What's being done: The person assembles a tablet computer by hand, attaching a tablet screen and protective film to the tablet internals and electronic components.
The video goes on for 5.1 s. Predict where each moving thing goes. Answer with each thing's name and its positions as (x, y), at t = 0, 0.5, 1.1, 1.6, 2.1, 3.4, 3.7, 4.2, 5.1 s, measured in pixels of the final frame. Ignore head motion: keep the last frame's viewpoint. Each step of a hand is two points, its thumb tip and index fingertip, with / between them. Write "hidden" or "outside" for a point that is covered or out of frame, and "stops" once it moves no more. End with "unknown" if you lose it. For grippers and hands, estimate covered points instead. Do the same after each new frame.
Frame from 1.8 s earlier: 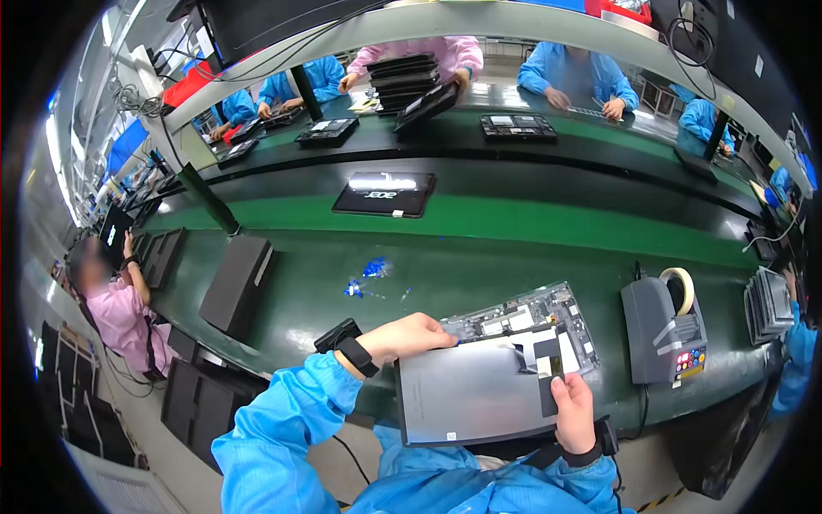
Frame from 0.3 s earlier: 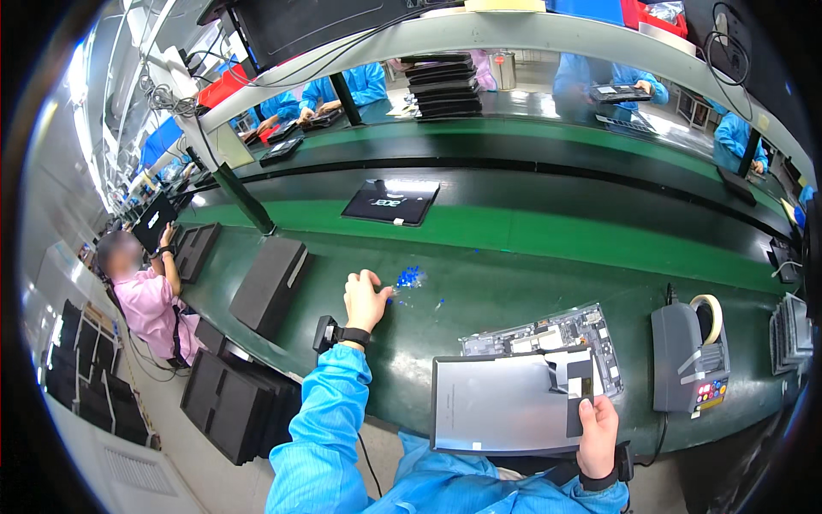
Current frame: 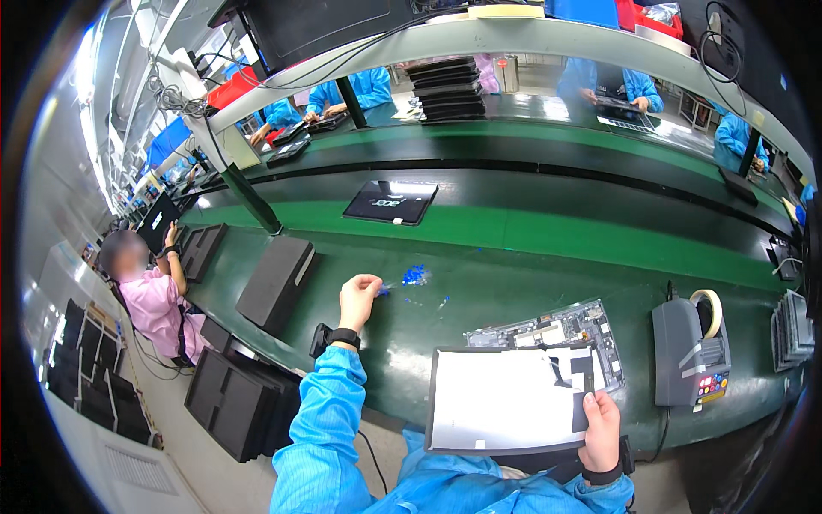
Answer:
tablet screen with silver back: (510, 400) (512, 397) (513, 398) (452, 372) (563, 367) (545, 368) (560, 374) (561, 386) (558, 415)
film strip with blue tab: (384, 289) (394, 289) (417, 273) hidden hidden hidden hidden hidden hidden
left hand: (380, 283)/(378, 281) (390, 286)/(381, 288) (412, 272)/(408, 270) (423, 312)/(439, 297) (568, 318)/(543, 320) (485, 364)/(470, 377) (485, 378)/(468, 387) (490, 376)/(477, 350) (488, 371)/(480, 354)
right hand: (590, 395)/(582, 400) (588, 397)/(582, 401) (586, 398)/(581, 400) (540, 390)/(520, 393) (661, 350)/(638, 345) (611, 343)/(622, 344) (633, 350)/(639, 340) (640, 372)/(648, 366) (700, 421)/(686, 419)

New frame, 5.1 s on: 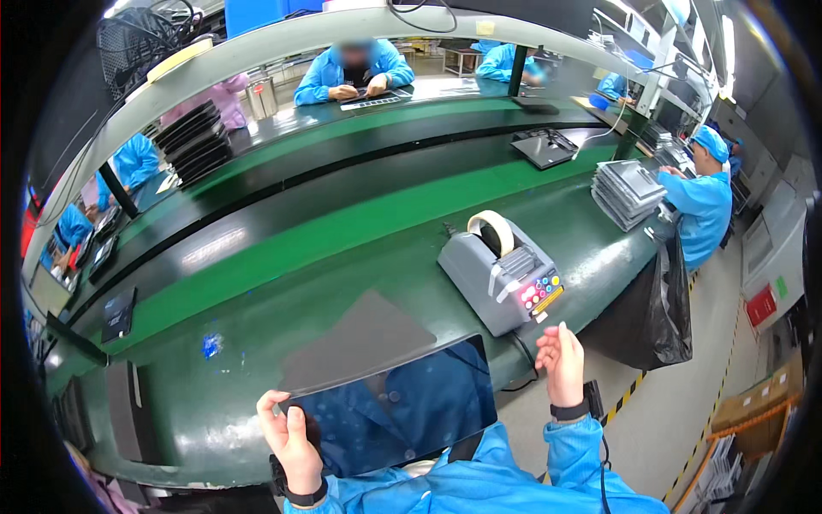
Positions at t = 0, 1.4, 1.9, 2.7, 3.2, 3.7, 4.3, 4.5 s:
tablet screen with silver back: (392, 409) (405, 439) (389, 435) (378, 435) (370, 378) (394, 387) (386, 393) (389, 394)
small piece of white tape: (541, 316) hidden (362, 389) (340, 395) (297, 372) (360, 463) (367, 469) (369, 469)
left hand: (296, 405)/(282, 393) (359, 406)/(352, 388) (346, 402)/(337, 384) (334, 409)/(322, 391) (282, 390)/(268, 375) (326, 409)/(314, 384) (337, 397)/(337, 381) (337, 398)/(337, 382)
right hand: (565, 326)/(548, 332) (380, 402)/(383, 384) (385, 404)/(372, 392) (354, 397)/(355, 389) (448, 459)/(447, 446) (430, 368)/(420, 359) (457, 360)/(457, 351) (458, 358)/(456, 348)

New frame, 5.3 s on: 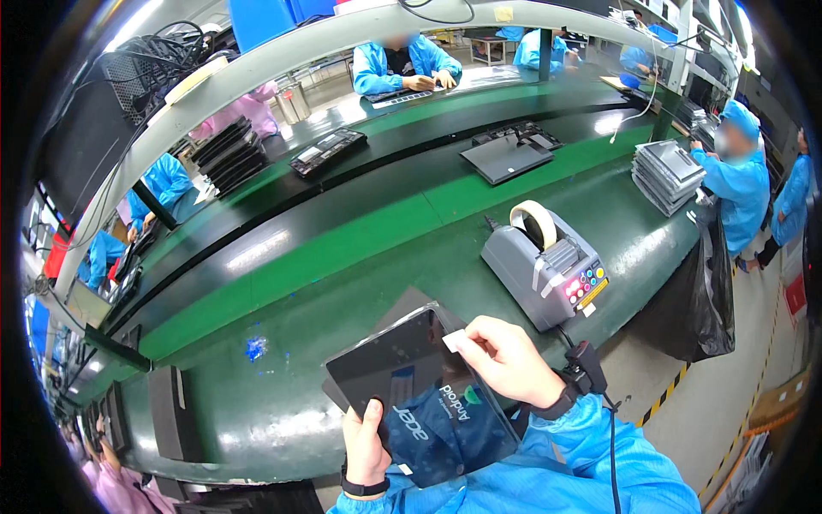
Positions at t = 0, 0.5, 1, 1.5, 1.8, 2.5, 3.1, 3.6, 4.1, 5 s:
tablet screen with silver back: (421, 396) (422, 395) (418, 399) (418, 398) (418, 402) (415, 401) (413, 402) (343, 345) (265, 274) (245, 280)
tablet screen with silver back: (506, 159) (506, 159) (506, 159) (506, 159) (506, 159) (506, 159) (506, 159) (506, 159) (506, 159) (435, 162)
tablet chassis with circuit boards: (527, 136) (527, 136) (527, 136) (527, 136) (527, 136) (527, 136) (527, 136) (527, 136) (527, 136) (458, 146)
small piece of white tape: (405, 469) (405, 468) (404, 470) (404, 470) (404, 471) (401, 472) (399, 472) (328, 415) (284, 289) (257, 298)
small piece of white tape: (453, 341) (449, 335) (445, 340) (443, 341) (445, 344) (434, 342) (434, 344) (314, 270) hidden hidden
left hand: (377, 402)/(377, 388) (376, 401)/(375, 386) (372, 406)/(371, 391) (372, 407)/(368, 388) (374, 410)/(370, 391) (368, 410)/(367, 391) (369, 410)/(363, 391) (280, 342)/(292, 337) (252, 283)/(243, 284) (405, 181)/(406, 184)
right hand: (458, 343)/(468, 348) (474, 323)/(471, 323) (459, 348)/(455, 344) (450, 346)/(447, 349) (444, 338)/(440, 355) (435, 346)/(441, 339) (437, 343)/(439, 337) (529, 342)/(525, 349) (514, 359)/(510, 362) (521, 371)/(518, 373)

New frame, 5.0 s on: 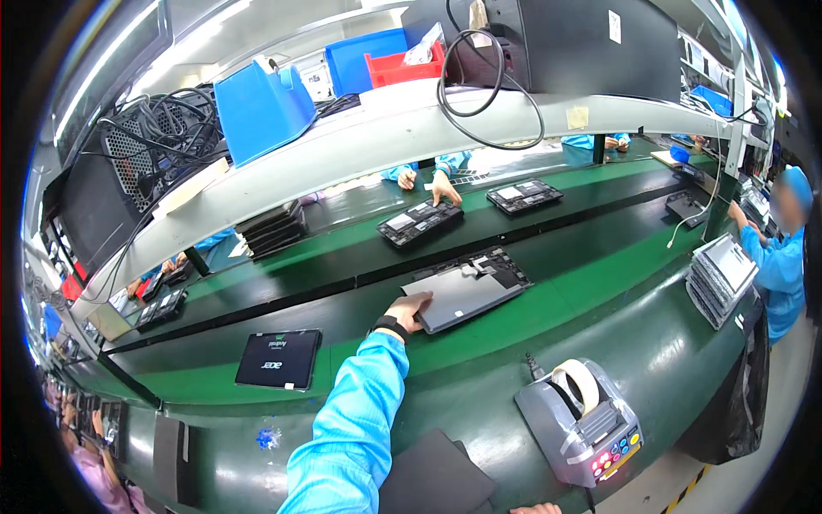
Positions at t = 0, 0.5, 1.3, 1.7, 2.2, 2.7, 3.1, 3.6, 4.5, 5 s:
tablet screen with silver back: (460, 296) (443, 377) outside outside outside outside outside outside outside outside
tablet chassis with circuit boards: (488, 269) (433, 296) (382, 501) stops
film strip with blue tab: hidden hidden hidden hidden hidden hidden (334, 511) (263, 436) (249, 454) hidden
left hand: (429, 294)/(429, 295) (373, 318)/(375, 318) outside outside/(268, 505) (342, 509)/(345, 512) (348, 509)/(340, 511) (350, 509)/(341, 507) (260, 435)/(251, 431) (241, 458)/(243, 455) (239, 498)/(269, 480)
right hand: (524, 513)/outside (517, 510)/(517, 513) (470, 492)/(495, 478) (454, 506)/(456, 502) outside outside/(450, 513) outside/(451, 509) outside/(452, 511) outside outside

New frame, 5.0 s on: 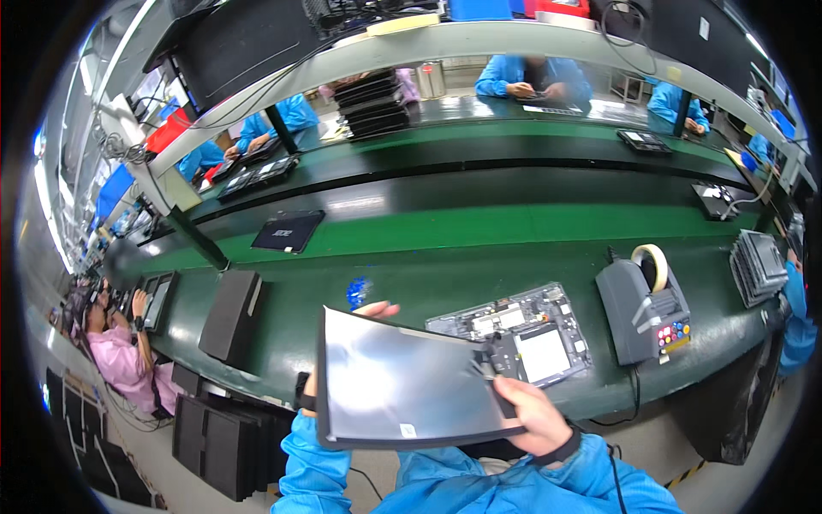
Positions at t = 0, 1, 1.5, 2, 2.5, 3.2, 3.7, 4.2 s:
tablet screen with silver back: (411, 383) (506, 352) (506, 353) (513, 358) (514, 380) (534, 391) (517, 407) (515, 417)
small piece of white tape: hidden (665, 361) (665, 361) (665, 361) (665, 361) (697, 361) (564, 350) (544, 351)
left hand: (349, 315)/(382, 304) (421, 343)/(416, 359) (444, 357)/(428, 370) (429, 348)/(420, 330) (431, 378)/(414, 357) (461, 381)/(444, 361) (466, 394)/(456, 374) (472, 399)/(468, 377)
right hand: (501, 379)/(484, 385) (574, 327)/(573, 339) (568, 324)/(586, 327) (597, 332)/(601, 331) (666, 372)/(657, 372) (694, 367)/(687, 366) (564, 379)/(570, 357) (552, 377)/(559, 361)

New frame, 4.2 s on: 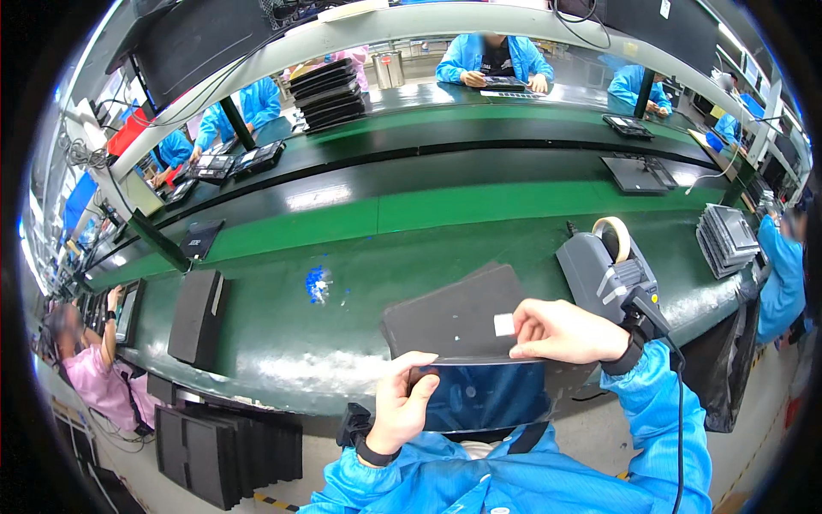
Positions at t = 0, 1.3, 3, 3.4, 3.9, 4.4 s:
tablet screen with silver back: (482, 394) (469, 393) (481, 384) (457, 382) (470, 382) (476, 380)
small piece of white tape: (503, 324) (431, 349) (451, 443) stops
small piece of white tape: hidden (635, 326) (635, 326) (635, 326) (642, 322) (537, 337)
left hand: (436, 379)/(429, 357) (427, 365)/(421, 342) (412, 357)/(418, 358) (388, 354)/(404, 364) (407, 354)/(414, 359) (419, 358)/(424, 355)
right hand: (516, 351)/(522, 335) (452, 357)/(449, 341) (526, 338)/(523, 358) (613, 338)/(608, 345) (646, 326)/(641, 335) (536, 344)/(549, 348)

